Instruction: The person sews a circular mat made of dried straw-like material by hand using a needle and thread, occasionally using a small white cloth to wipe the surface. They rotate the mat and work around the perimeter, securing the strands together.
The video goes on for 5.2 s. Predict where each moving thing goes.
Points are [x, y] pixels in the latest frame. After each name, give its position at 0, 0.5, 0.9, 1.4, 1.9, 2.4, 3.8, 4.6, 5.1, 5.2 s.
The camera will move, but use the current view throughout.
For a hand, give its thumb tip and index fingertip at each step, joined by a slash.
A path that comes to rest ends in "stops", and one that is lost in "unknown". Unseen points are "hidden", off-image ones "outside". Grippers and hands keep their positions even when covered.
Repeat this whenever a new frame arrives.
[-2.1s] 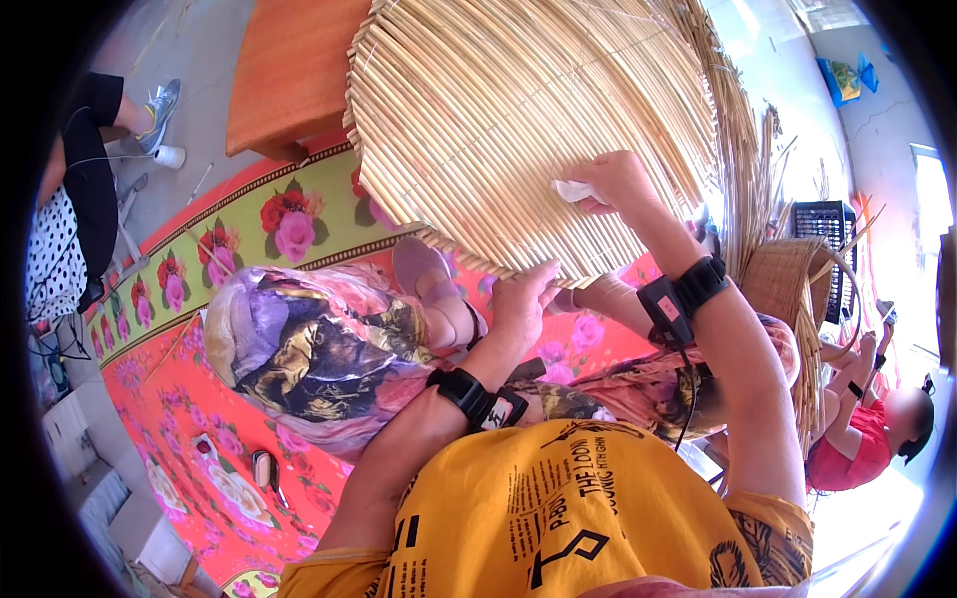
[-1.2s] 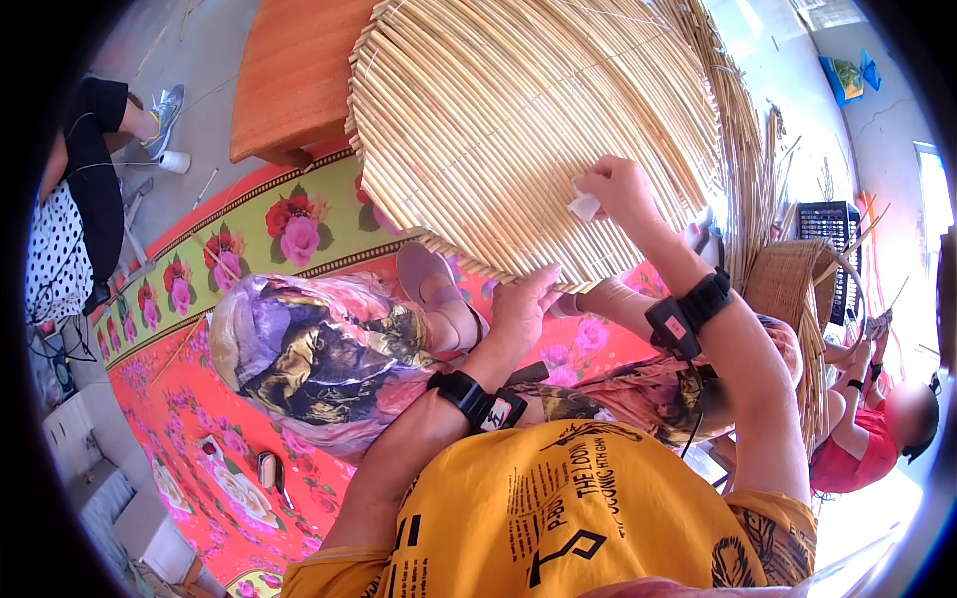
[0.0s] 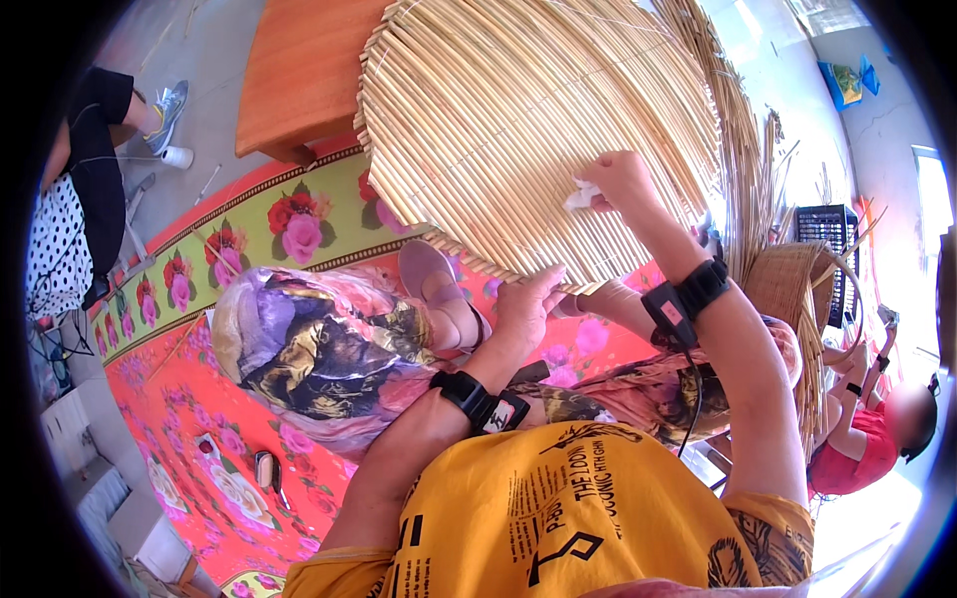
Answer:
small white cloth: [580, 196] [573, 181] [579, 187] [587, 194] [585, 172] [584, 136] [587, 125] [590, 164] [580, 150] [583, 167]
right hand: [578, 172]/[585, 178] [576, 162]/[582, 169] [579, 168]/[584, 172] [582, 171]/[589, 175] [583, 151]/[590, 156] [583, 114]/[592, 117] [591, 105]/[596, 106] [587, 143]/[594, 142] [580, 128]/[587, 129] [579, 141]/[586, 141]

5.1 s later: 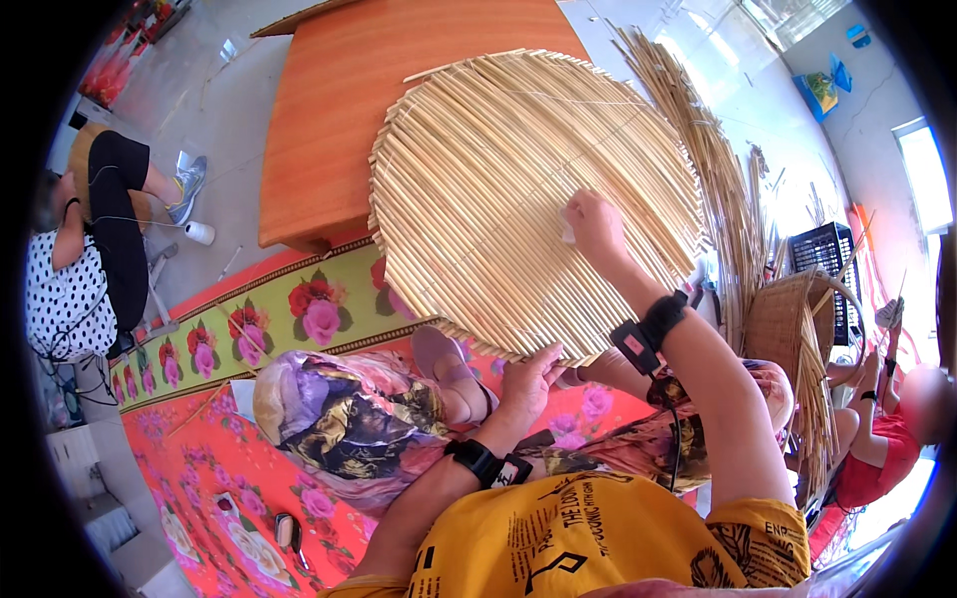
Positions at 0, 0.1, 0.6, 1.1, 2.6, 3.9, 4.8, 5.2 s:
round straw mat: [538, 199] [537, 199] [535, 199] [537, 199] [530, 200] [554, 209] [630, 256] [554, 208]
small white cloth: [568, 230] [572, 246] [580, 243] [576, 216] [576, 213] [590, 407] [649, 459] [563, 268]
left hand: [555, 347]/[549, 333] [554, 346]/[549, 333] [554, 346]/[549, 332] [555, 348]/[549, 334] [558, 348]/[550, 332] [530, 334]/[530, 327] [546, 411]/[542, 384] [526, 208]/[530, 170]
right hand: [566, 210]/[573, 209] [566, 222]/[573, 221] [575, 221]/[582, 220] [574, 198]/[580, 196] [574, 194]/[580, 197] [585, 386]/[580, 377] [649, 430]/[636, 422] [566, 251]/[567, 249]

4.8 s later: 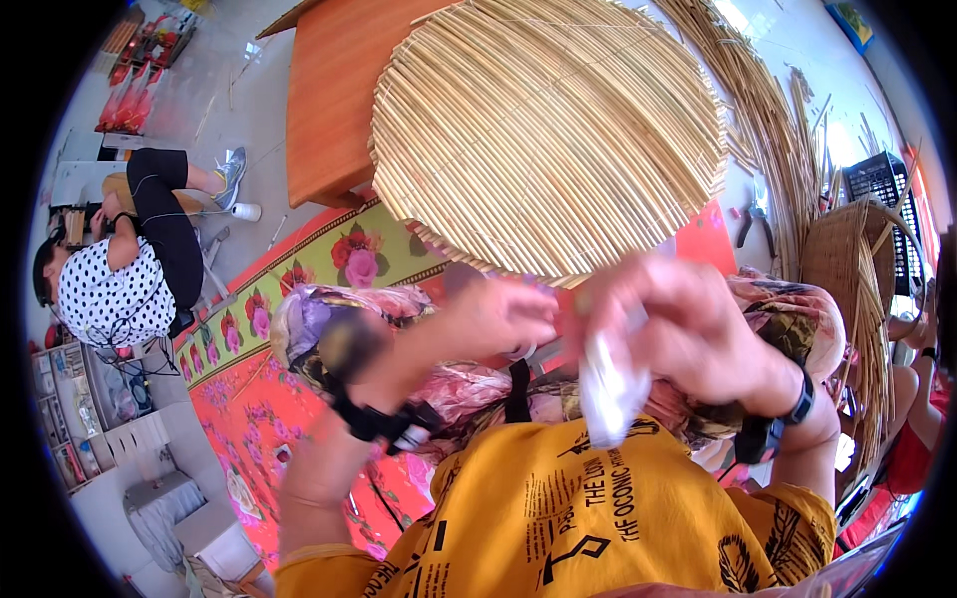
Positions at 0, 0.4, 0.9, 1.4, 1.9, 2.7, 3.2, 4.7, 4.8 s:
round straw mat: [549, 127] [521, 116] [510, 115] [506, 111] [507, 109] [507, 110] hidden [510, 109] [508, 111]
small white cloth: [610, 386] [574, 188] [573, 176] [564, 172] [567, 166] [573, 174] [569, 164] [560, 144] [574, 168]
left hand: [551, 338]/[553, 311] [522, 131]/[523, 94] [527, 163]/[527, 101] [513, 169]/[523, 100] stops
right hand: [609, 346]/[593, 334] [574, 170]/[577, 169] [568, 156]/[572, 153] [563, 149]/[567, 145] [563, 146]/[569, 146] [566, 152]/[571, 151] [564, 138]/[568, 138] [554, 130]/[560, 127] [561, 146]/[566, 142]

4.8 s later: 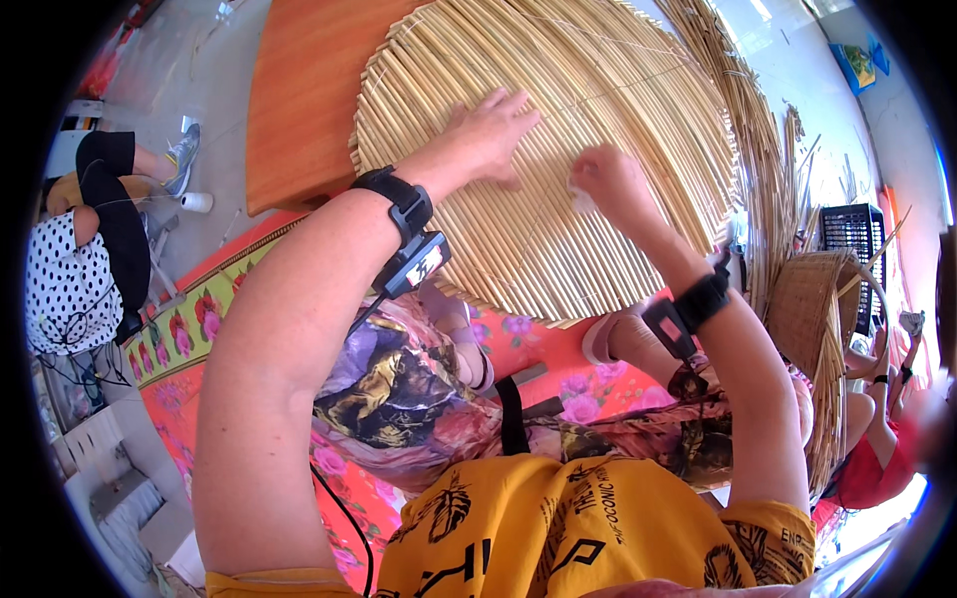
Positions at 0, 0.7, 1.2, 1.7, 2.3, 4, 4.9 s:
small white cloth: [582, 199] [579, 218] [584, 301] [672, 567] hidden hidden hidden
right hand: [573, 174]/[577, 168] [592, 211]/[586, 194] [599, 296]/[579, 261] [724, 549]/[670, 566] [592, 217]/[571, 198] [587, 219]/[562, 200] [587, 217]/[563, 198]

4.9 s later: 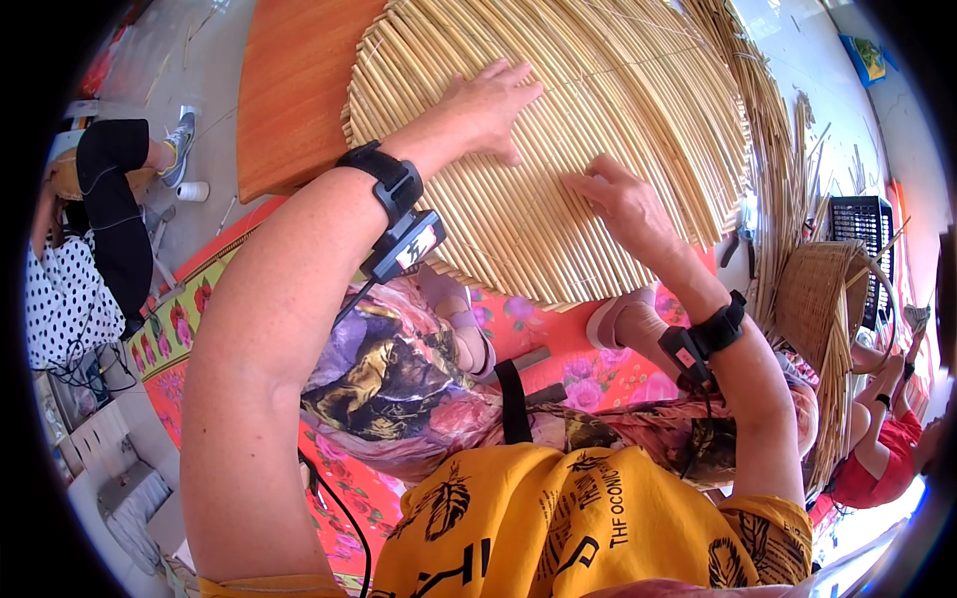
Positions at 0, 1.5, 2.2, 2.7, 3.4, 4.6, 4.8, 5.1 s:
small white cloth: hidden hidden hidden hidden hidden [568, 158] [581, 176] [567, 151]
right hand: [592, 199]/[568, 179] [591, 198]/[567, 179] [586, 202]/[567, 186] [586, 206]/[565, 189] [583, 207]/[564, 187] [566, 150]/[568, 147] [579, 159]/[581, 155] [569, 141]/[575, 138]

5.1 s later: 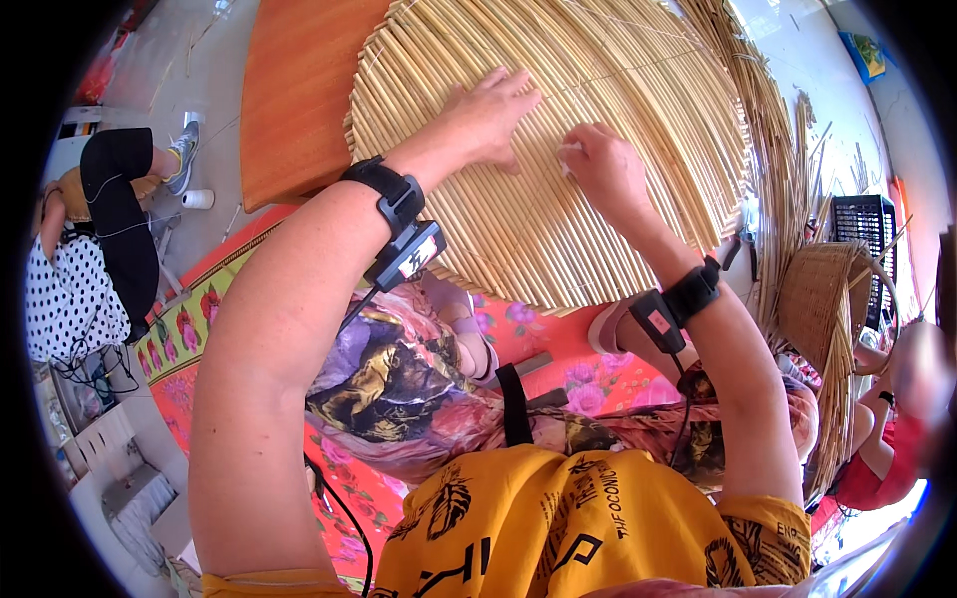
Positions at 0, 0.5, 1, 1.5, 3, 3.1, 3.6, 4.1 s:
round straw mat: [547, 129] [550, 131] [583, 131] [580, 123] [531, 162] stops
small white cloth: [567, 158] [580, 190] [616, 438] [690, 597] [555, 177] [562, 199] [558, 179] [564, 187]
left hand: [507, 171]/[539, 92] [505, 174]/[536, 93] [549, 161]/[540, 119] [519, 265]/[531, 253] [516, 292]/[511, 274] stops
right hand: [568, 149]/[574, 145] [577, 184]/[570, 177] [619, 433]/[618, 419] [695, 592]/[689, 582] [555, 175]/[559, 163] [560, 193]/[567, 183] [556, 181]/[567, 168] [563, 181]/[570, 181]

